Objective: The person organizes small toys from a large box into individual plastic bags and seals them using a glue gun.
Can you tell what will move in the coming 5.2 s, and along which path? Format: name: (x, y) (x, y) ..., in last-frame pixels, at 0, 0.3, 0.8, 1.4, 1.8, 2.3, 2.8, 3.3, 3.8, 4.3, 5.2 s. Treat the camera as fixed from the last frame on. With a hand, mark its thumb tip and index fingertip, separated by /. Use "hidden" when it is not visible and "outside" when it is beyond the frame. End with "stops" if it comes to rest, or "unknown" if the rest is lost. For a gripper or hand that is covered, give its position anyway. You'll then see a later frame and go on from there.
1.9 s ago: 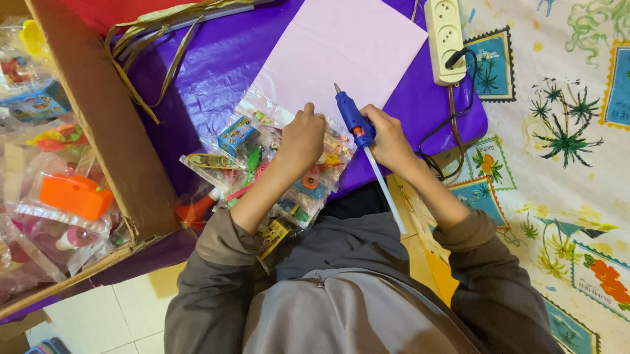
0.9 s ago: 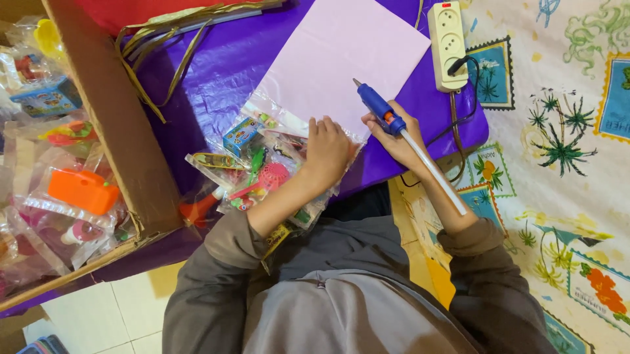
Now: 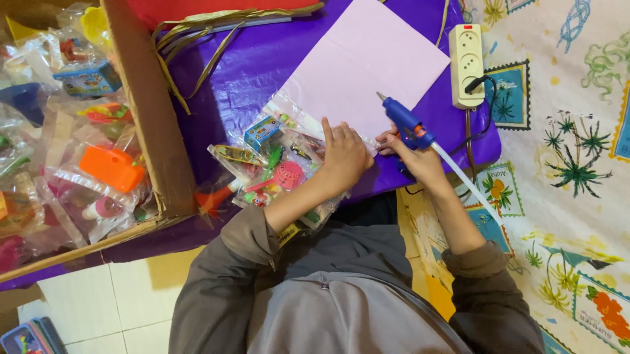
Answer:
blue hot glue gun: (407, 123) (427, 123) (405, 150) (388, 144) (384, 144) (385, 147) (382, 156) (379, 163) (380, 164) (419, 141) (423, 144)
bagged red, white and yellow toy: (358, 163) (356, 165) (336, 162) (340, 163) (339, 161) (338, 161) (340, 161) (340, 161) (340, 161) (356, 165) hidden
left hand: (366, 153)/(350, 130) (364, 146)/(349, 138) (351, 126)/(342, 129) (351, 119)/(342, 128) (350, 118)/(342, 127) (349, 119)/(342, 127) (350, 119)/(343, 126) (349, 119)/(343, 125) (350, 121)/(343, 126) (361, 141)/(350, 136) (367, 155)/(358, 136)
right hand: (387, 131)/(386, 133) (409, 130)/(403, 137) (395, 158)/(402, 160) (386, 154)/(390, 155) (382, 157)/(392, 153) (383, 158)/(395, 156) (386, 159)/(393, 154) (394, 162)/(389, 154) (396, 162)/(389, 155) (406, 154)/(413, 166) (410, 154)/(417, 163)

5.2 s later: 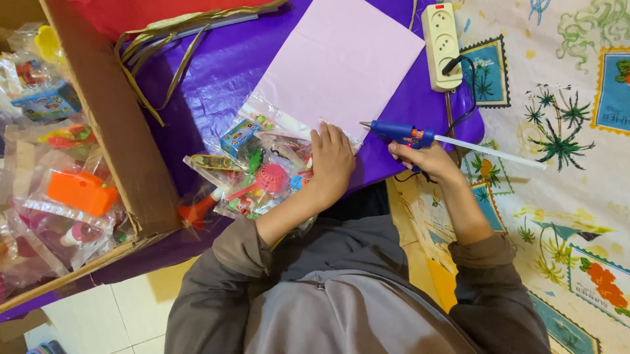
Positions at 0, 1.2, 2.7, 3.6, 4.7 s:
blue hot glue gun: (402, 134) (381, 142) (375, 138) (372, 132) (417, 131)
left hand: (348, 148)/(338, 129) (336, 124)/(331, 125) (337, 123)/(332, 124) (339, 128)/(332, 125) (346, 137)/(346, 138)
right hand: (389, 145)/(398, 153) (376, 155)/(386, 154) (377, 149)/(384, 153) (369, 141)/(386, 148) (399, 143)/(407, 139)

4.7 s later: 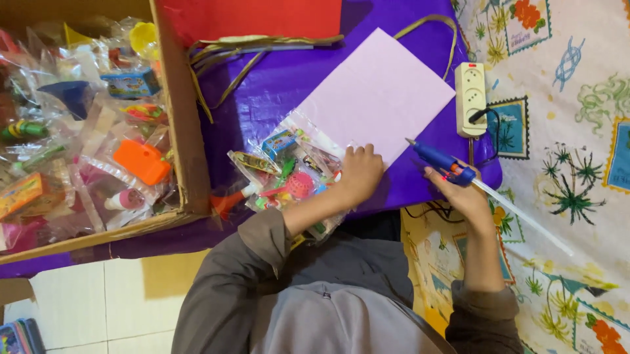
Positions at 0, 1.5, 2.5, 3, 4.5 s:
blue hot glue gun: (443, 163) (405, 172) (406, 171) (406, 169) (435, 167)
bagged red, white and yellow toy: hidden (361, 181) hidden hidden (336, 173)
right hand: (425, 172)/(432, 169) (401, 183)/(415, 182) (404, 183)/(415, 181) (402, 183)/(418, 188) (421, 172)/(426, 171)

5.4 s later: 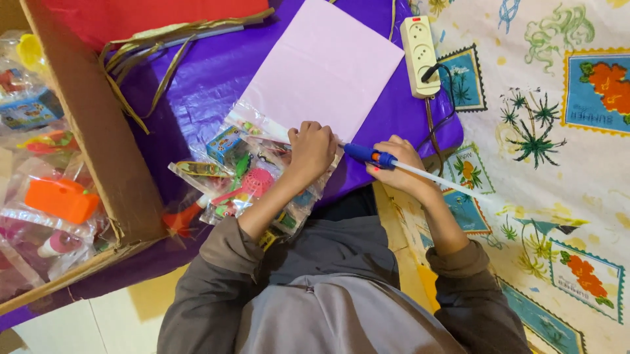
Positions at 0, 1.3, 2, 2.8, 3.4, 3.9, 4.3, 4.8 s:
blue hot glue gun: (370, 155) (378, 156) (377, 166) (385, 151) (367, 122) (371, 121) (361, 117) (361, 117)
left hand: (332, 142)/(328, 140) (332, 141)/(330, 137) (340, 150)/(336, 146) (339, 162)/(344, 146) (343, 166)/(345, 145) (350, 165)/(343, 140) (330, 145)/(317, 134) (335, 146)/(318, 136)
right hand: (368, 165)/(381, 165) (372, 169)/(391, 170) (374, 178)/(383, 167) (378, 163)/(384, 148) (386, 138)/(377, 117) (383, 142)/(380, 112) (348, 158)/(336, 148) (353, 166)/(339, 146)

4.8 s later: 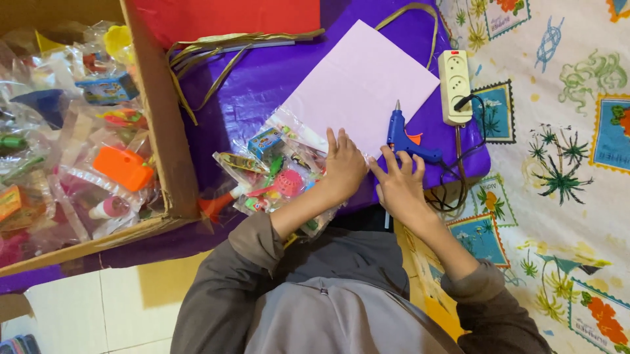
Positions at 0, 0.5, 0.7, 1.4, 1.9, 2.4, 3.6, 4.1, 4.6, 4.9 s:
bagged green and yellow toy: (11, 143) (11, 143) (11, 143) (11, 143) (11, 143) (11, 143) (11, 143) (11, 143) outside outside
left hand: (366, 161)/(350, 149) (367, 162)/(353, 147) (364, 165)/(351, 148) (355, 153)/(348, 146) (355, 155)/(350, 145) (246, 167)/(248, 153) outside outside outside outside
right hand: (383, 182)/(371, 161) (383, 183)/(374, 163) (383, 175)/(378, 168) (370, 161)/(358, 145) (372, 162)/(365, 155) (312, 145)/(296, 141) outside (10, 185)/outside outside outside

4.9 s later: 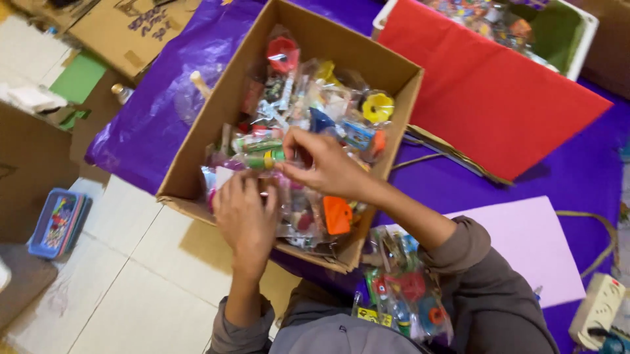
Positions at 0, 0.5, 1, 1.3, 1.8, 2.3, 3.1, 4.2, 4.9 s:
blue hot glue gun: (537, 296) (537, 296) (537, 296) (537, 296) (537, 296) (537, 296) (540, 330) (509, 286) (503, 281)
bagged green and yellow toy: (264, 158) (377, 229) (449, 288) (484, 299) (449, 311) (456, 306) (435, 291) (427, 264) (417, 268)
left hand: (269, 187)/(258, 176) (409, 273)/(399, 232) (480, 312)/(502, 306) outside/(529, 315) (485, 316)/(478, 313) (494, 295)/(490, 299) (485, 279)/(477, 284) (490, 251)/(481, 253) (475, 257)/(465, 257)
right hand: (279, 171)/(289, 159) (434, 250)/(425, 242) (528, 315)/(489, 310) (517, 325)/(513, 300) (459, 333)/(477, 302) outside/(548, 345) outside/(566, 337) (524, 301)/(527, 296) (520, 298)/(522, 287)

